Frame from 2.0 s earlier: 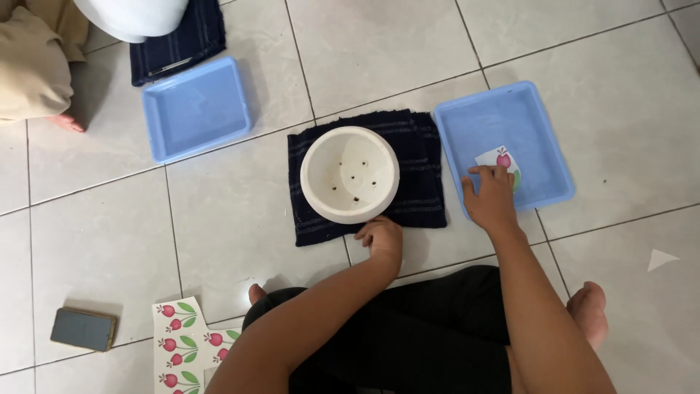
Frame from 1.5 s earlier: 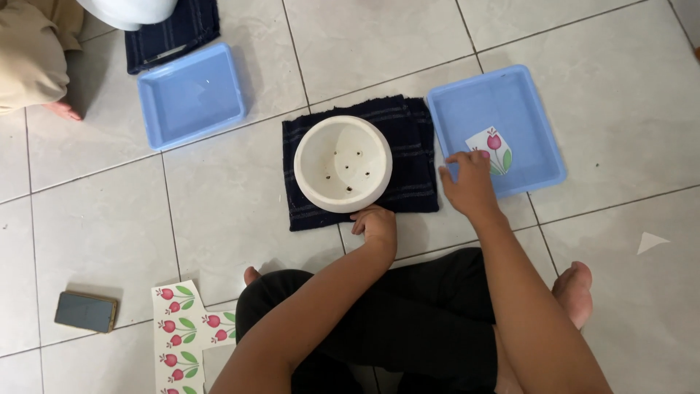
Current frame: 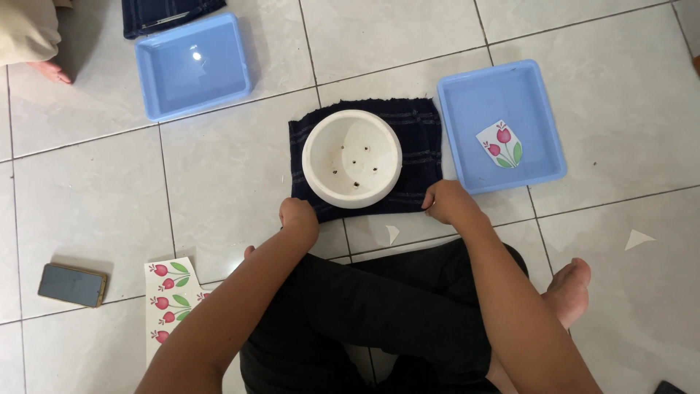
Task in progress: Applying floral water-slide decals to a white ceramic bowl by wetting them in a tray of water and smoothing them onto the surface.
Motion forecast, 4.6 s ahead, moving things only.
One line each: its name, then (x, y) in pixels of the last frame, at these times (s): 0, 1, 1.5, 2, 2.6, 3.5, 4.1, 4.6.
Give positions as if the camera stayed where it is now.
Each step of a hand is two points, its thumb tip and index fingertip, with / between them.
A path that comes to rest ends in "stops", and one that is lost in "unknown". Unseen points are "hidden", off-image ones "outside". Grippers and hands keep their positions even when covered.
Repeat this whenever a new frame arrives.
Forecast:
white ceramic bowl: (352, 159) (353, 160) (352, 160) (353, 158) (353, 158) (353, 158) (352, 144) (363, 141)
left hand: (299, 226)/(298, 230) (364, 213)/(358, 200) (371, 206)/(358, 198) (370, 203)/(360, 195) (369, 204)/(359, 195) (369, 203)/(359, 194) (376, 171)/(361, 168) (354, 109)/(356, 134)
right hand: (427, 214)/(425, 210) (468, 143)/(469, 146) (465, 115)/(462, 116) (478, 117)/(462, 122) (508, 119)/(473, 130) (470, 136)/(461, 151) (468, 144)/(464, 157) (450, 94)/(446, 108)

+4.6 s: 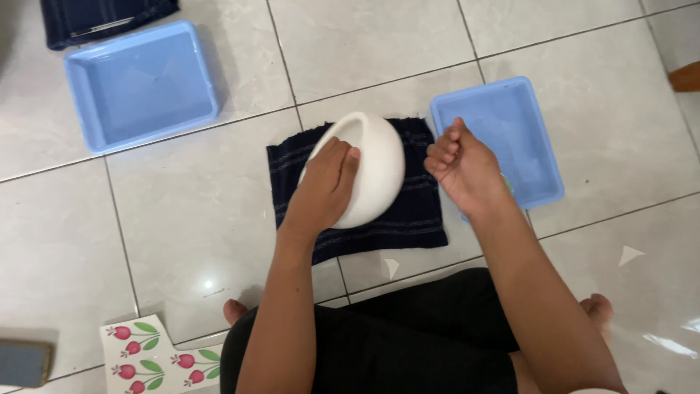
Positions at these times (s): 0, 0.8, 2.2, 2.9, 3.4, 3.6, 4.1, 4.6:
white ceramic bowl: (357, 171) (360, 185) (352, 188) (357, 192) (369, 191) (369, 188) (358, 175) (353, 165)
left hand: (356, 148)/(355, 172) (351, 150)/(358, 172) (325, 144)/(324, 177) (340, 149)/(319, 180) (361, 149)/(344, 182) (357, 142)/(351, 174) (336, 137)/(343, 168) (320, 136)/(335, 162)
right hand: (454, 120)/(452, 137) (353, 199)/(348, 151) (409, 175)/(396, 140) (489, 135)/(475, 135) (481, 124)/(491, 139) (448, 119)/(438, 149) (328, 215)/(327, 175) (316, 242)/(304, 213)

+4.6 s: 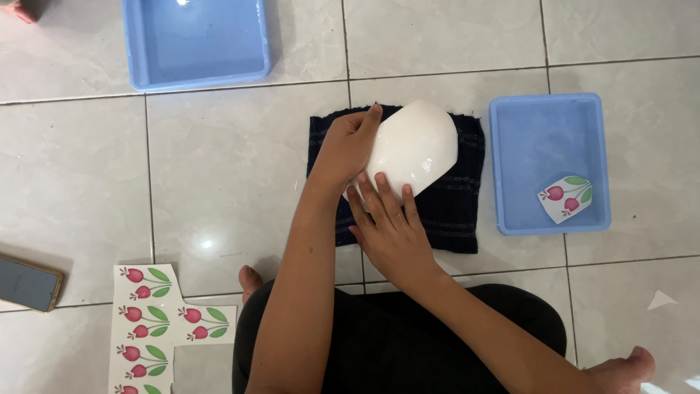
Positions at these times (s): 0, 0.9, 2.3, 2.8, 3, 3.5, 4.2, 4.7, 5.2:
white ceramic bowl: (405, 151) (407, 170) (386, 163) (385, 162) (387, 163) (386, 163) (388, 162) (412, 163) (437, 144)
left hand: (376, 114)/(384, 144) (409, 115)/(400, 152) (349, 97)/(357, 138) (350, 96)/(357, 136) (352, 97)/(358, 137) (353, 98)/(357, 137) (357, 97)/(361, 136) (365, 86)/(379, 122) (437, 137)/(440, 98)
right hand: (349, 223)/(346, 190) (417, 179)/(432, 125) (487, 141)/(472, 142) (613, 159)/(568, 120) (608, 157)/(558, 121) (495, 146)/(504, 163) (482, 112)/(464, 136) (375, 161)/(382, 121) (464, 117)/(460, 89)

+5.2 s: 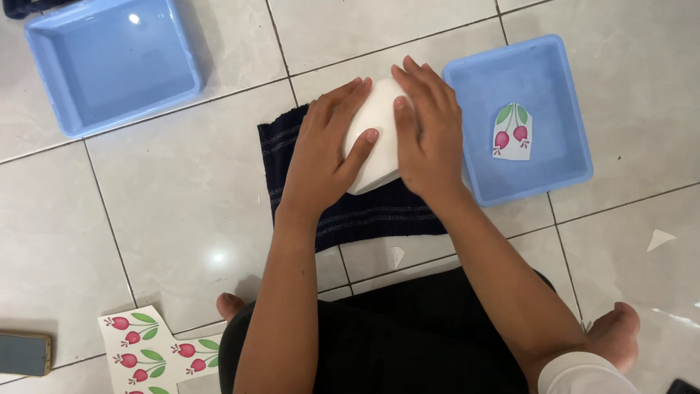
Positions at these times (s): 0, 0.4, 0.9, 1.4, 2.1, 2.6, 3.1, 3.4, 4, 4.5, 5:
white ceramic bowl: (378, 136) (380, 121) (355, 137) (362, 148) (367, 158) (367, 146) (358, 146) (353, 145) (355, 140) (357, 134) (354, 139)
left hand: (373, 130)/(370, 86) (353, 114)/(344, 78) (299, 111)/(312, 142) (312, 115)/(316, 150) (328, 122)/(327, 153) (322, 118)/(325, 154) (316, 111)/(302, 148) (311, 110)/(297, 148) (307, 107)/(318, 139) (376, 126)/(383, 94) (362, 131)/(358, 88)
right hand: (400, 101)/(392, 70) (448, 80)/(408, 59) (444, 82)/(383, 74) (475, 82)/(474, 83) (461, 66)/(480, 97) (319, 164)/(333, 170) (346, 129)/(343, 96) (364, 113)/(355, 84) (401, 93)/(378, 76) (395, 99)/(372, 81) (401, 107)/(378, 88)

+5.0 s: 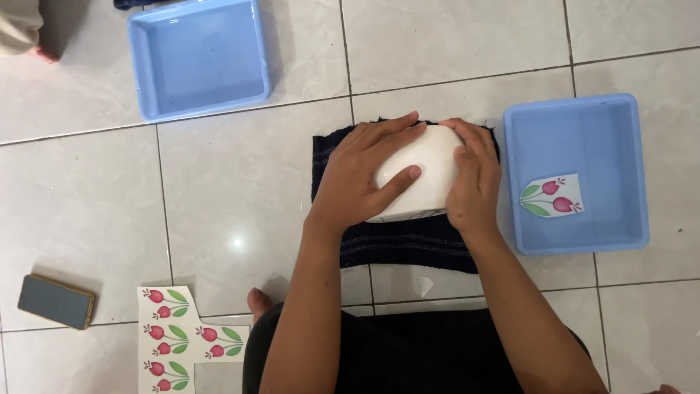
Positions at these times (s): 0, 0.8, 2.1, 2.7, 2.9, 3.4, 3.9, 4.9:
white ceramic bowl: (412, 173) (399, 174) (444, 199) (441, 187) (443, 189) (442, 190) (441, 189) (436, 190)
left hand: (425, 169)/(428, 128) (396, 148)/(415, 125) (446, 176)/(441, 160) (431, 159)/(426, 147) (431, 161)/(427, 150) (431, 164)/(427, 151) (441, 171)/(428, 149) (414, 151)/(421, 156)
right hand: (464, 149)/(443, 126) (418, 168)/(412, 127) (549, 204)/(558, 187) (529, 204)/(547, 183) (525, 203)/(542, 181) (526, 206)/(539, 185) (530, 206)/(543, 185) (534, 203)/(542, 186)

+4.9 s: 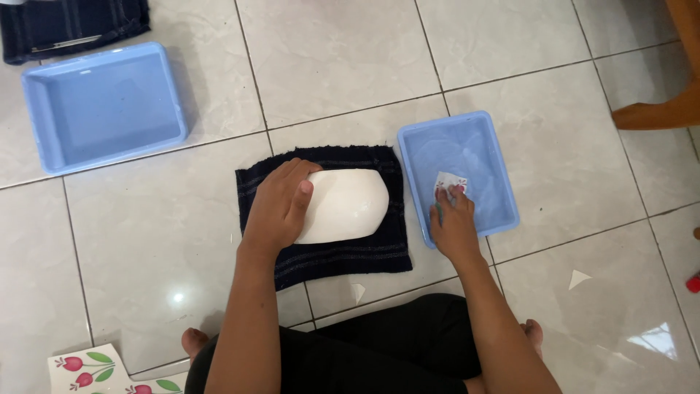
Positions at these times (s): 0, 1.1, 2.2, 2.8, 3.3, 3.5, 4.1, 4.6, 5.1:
white ceramic bowl: (336, 206) (335, 207) (339, 208) (349, 204) (350, 207) (346, 208) (343, 208) (346, 210) (347, 214)
left hand: (308, 176)/(323, 179) (305, 178)/(324, 179) (318, 178)/(322, 180) (322, 174)/(328, 179) (320, 180)/(326, 181) (316, 184)/(320, 178) (324, 184)/(319, 183) (327, 185)/(323, 183) (329, 186)/(324, 185)

